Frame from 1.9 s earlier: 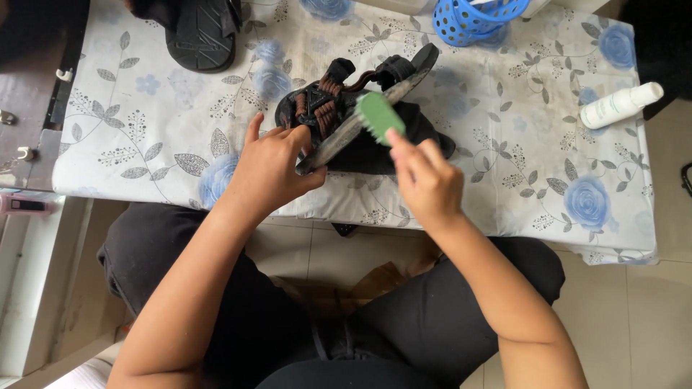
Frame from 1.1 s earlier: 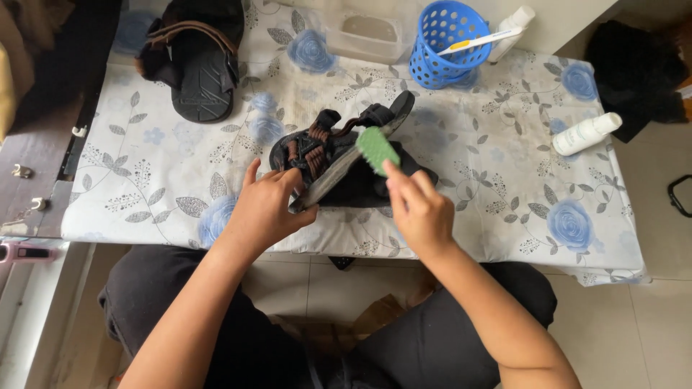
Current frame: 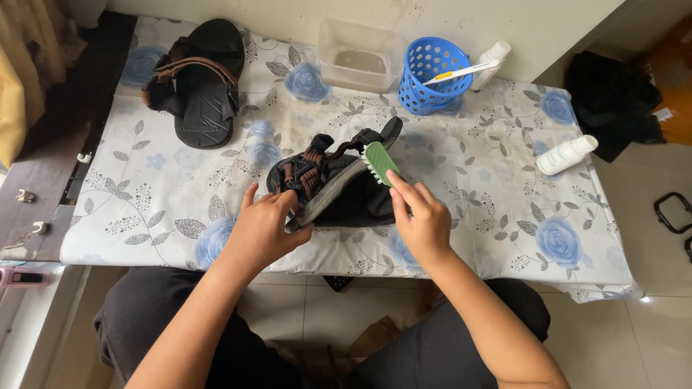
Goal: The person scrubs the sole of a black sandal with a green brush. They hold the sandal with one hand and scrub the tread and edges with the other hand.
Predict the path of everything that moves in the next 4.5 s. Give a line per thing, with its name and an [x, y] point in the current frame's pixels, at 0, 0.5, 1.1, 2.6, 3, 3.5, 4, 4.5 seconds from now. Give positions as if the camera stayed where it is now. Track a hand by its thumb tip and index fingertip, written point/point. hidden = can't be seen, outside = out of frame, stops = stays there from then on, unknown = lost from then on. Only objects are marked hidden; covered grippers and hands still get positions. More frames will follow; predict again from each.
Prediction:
green scrub brush: [382, 165] [337, 210] [385, 162] [388, 166] [389, 166] [362, 186] [330, 218] [387, 167]
right hand: [395, 193]/[386, 175] [357, 231]/[345, 224] [396, 189]/[393, 179] [396, 192]/[392, 180] [400, 195]/[393, 178] [376, 219]/[366, 198] [354, 244]/[339, 227] [398, 199]/[390, 178]

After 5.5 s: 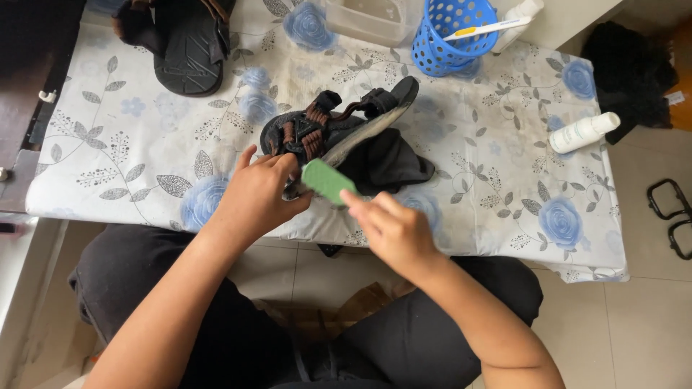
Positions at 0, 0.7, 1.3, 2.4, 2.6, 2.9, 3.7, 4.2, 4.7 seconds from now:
green scrub brush: [331, 185] [329, 185] [404, 127] [402, 122] [314, 196] [321, 186] [293, 211] [313, 192] [307, 198]
left hand: [307, 198]/[292, 180] [310, 201]/[293, 182] [310, 202]/[293, 183] [308, 201]/[291, 180] [298, 206]/[286, 179] [294, 207]/[283, 179] [287, 226]/[278, 176] stops
right hand: [356, 209]/[345, 201] [355, 213]/[339, 196] [411, 163]/[405, 140] [413, 159]/[404, 135] [343, 218]/[324, 206] [343, 211]/[325, 197] [331, 225]/[304, 213] [346, 221]/[322, 204] [342, 221]/[316, 207]

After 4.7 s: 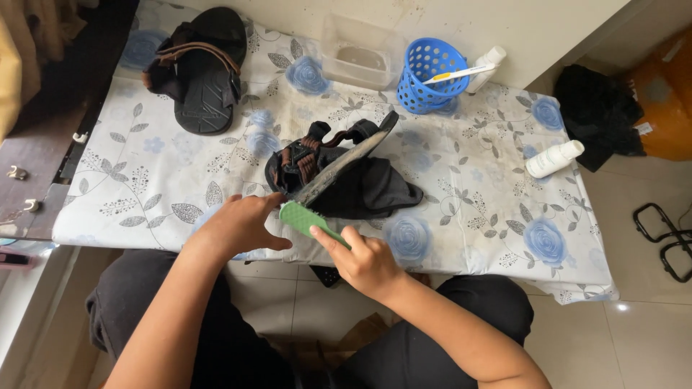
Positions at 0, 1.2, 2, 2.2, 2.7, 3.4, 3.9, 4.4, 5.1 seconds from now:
green scrub brush: [306, 221] [341, 178] [369, 158] [310, 210] [337, 179] [339, 177] [377, 150] [332, 188] [317, 205]
left hand: [291, 248]/[281, 204] [294, 235]/[284, 197] [291, 227]/[285, 200] [290, 227]/[284, 200] [291, 223]/[284, 201] [290, 219]/[285, 199] [291, 220]/[285, 202] [289, 222]/[284, 202] [285, 238]/[281, 195]
right hand: [338, 242]/[315, 229] [358, 206]/[346, 191] [382, 187]/[372, 167] [338, 233]/[319, 220] [358, 206]/[345, 190] [355, 203]/[343, 189] [389, 179]/[378, 158] [349, 215]/[334, 199] [343, 231]/[320, 216]

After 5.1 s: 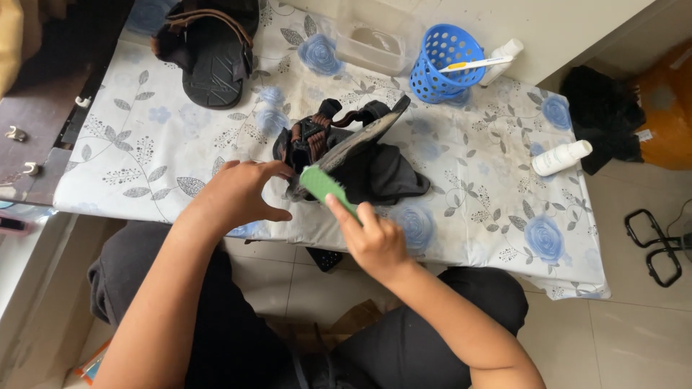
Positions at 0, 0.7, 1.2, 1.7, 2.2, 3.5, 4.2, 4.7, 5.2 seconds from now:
green scrub brush: [324, 189] [304, 209] [324, 188] [372, 149] [390, 137] [325, 190] [320, 191] [336, 174] [312, 212]
left hand: [290, 221]/[287, 176] [295, 232]/[290, 178] [298, 208]/[291, 179] [297, 204]/[292, 184] [296, 205]/[292, 184] [300, 202]/[292, 182] [301, 203]/[290, 182] [274, 205]/[288, 185] [259, 194]/[288, 188]
right hand: [349, 217]/[328, 201] [328, 227]/[312, 217] [343, 212]/[330, 198] [384, 178]/[376, 162] [400, 169]/[391, 149] [347, 211]/[335, 196] [343, 214]/[327, 197] [359, 200]/[344, 181] [333, 228]/[320, 212]

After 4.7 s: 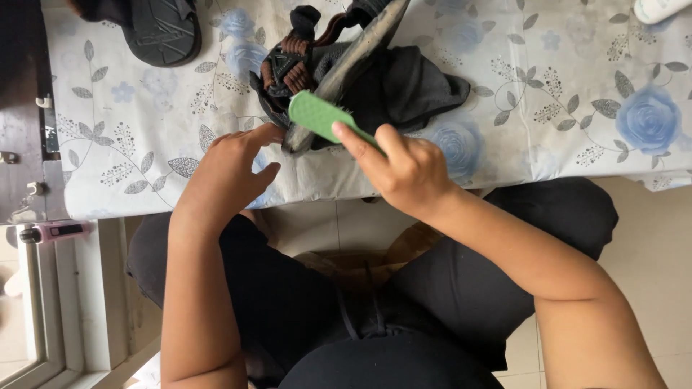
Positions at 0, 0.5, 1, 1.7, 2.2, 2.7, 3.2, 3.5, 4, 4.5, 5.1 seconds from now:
green scrub brush: [325, 119] [309, 175] [324, 130] [381, 57] [304, 166] [303, 167] [351, 82] [393, 28] [328, 130] [400, 22] [346, 113]
left hand: [270, 170]/[280, 142] [250, 161]/[281, 144] [249, 158]/[278, 141] [300, 172]/[280, 137] [294, 185]/[279, 141] [296, 195]/[276, 142] [308, 169]/[283, 133] [309, 155]/[286, 132] [312, 156]/[287, 135] [304, 156]/[285, 135] [311, 161]/[290, 143]
right hand: [365, 145]/[338, 126] [340, 187]/[320, 172] [365, 156]/[334, 138] [405, 99]/[387, 71] [345, 179]/[316, 170] [340, 180]/[314, 169] [376, 122]/[357, 95] [414, 71]/[398, 41] [366, 152]/[341, 138] [422, 60]/[410, 36] [385, 133]/[362, 120]

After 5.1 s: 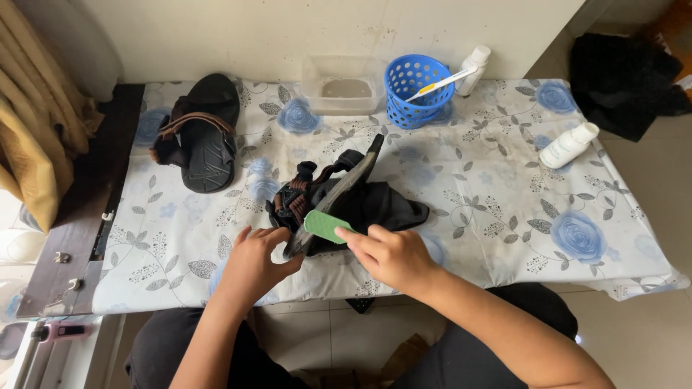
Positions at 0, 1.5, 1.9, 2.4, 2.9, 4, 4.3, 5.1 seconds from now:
green scrub brush: [329, 227] [314, 244] [309, 249] [339, 206] [354, 184] [372, 174] [332, 222] [307, 243]
left hand: [303, 263]/[288, 248] [303, 261]/[288, 247] [302, 263]/[289, 247] [302, 260]/[290, 246] [302, 259]/[291, 245] [304, 260]/[292, 245] [303, 262]/[291, 246] [301, 293]/[287, 248]
right hand: [357, 241]/[340, 232] [339, 263]/[322, 252] [337, 267]/[318, 256] [357, 228]/[343, 213] [371, 209]/[359, 192] [389, 197]/[377, 179] [354, 242]/[339, 230] [338, 260]/[318, 249]

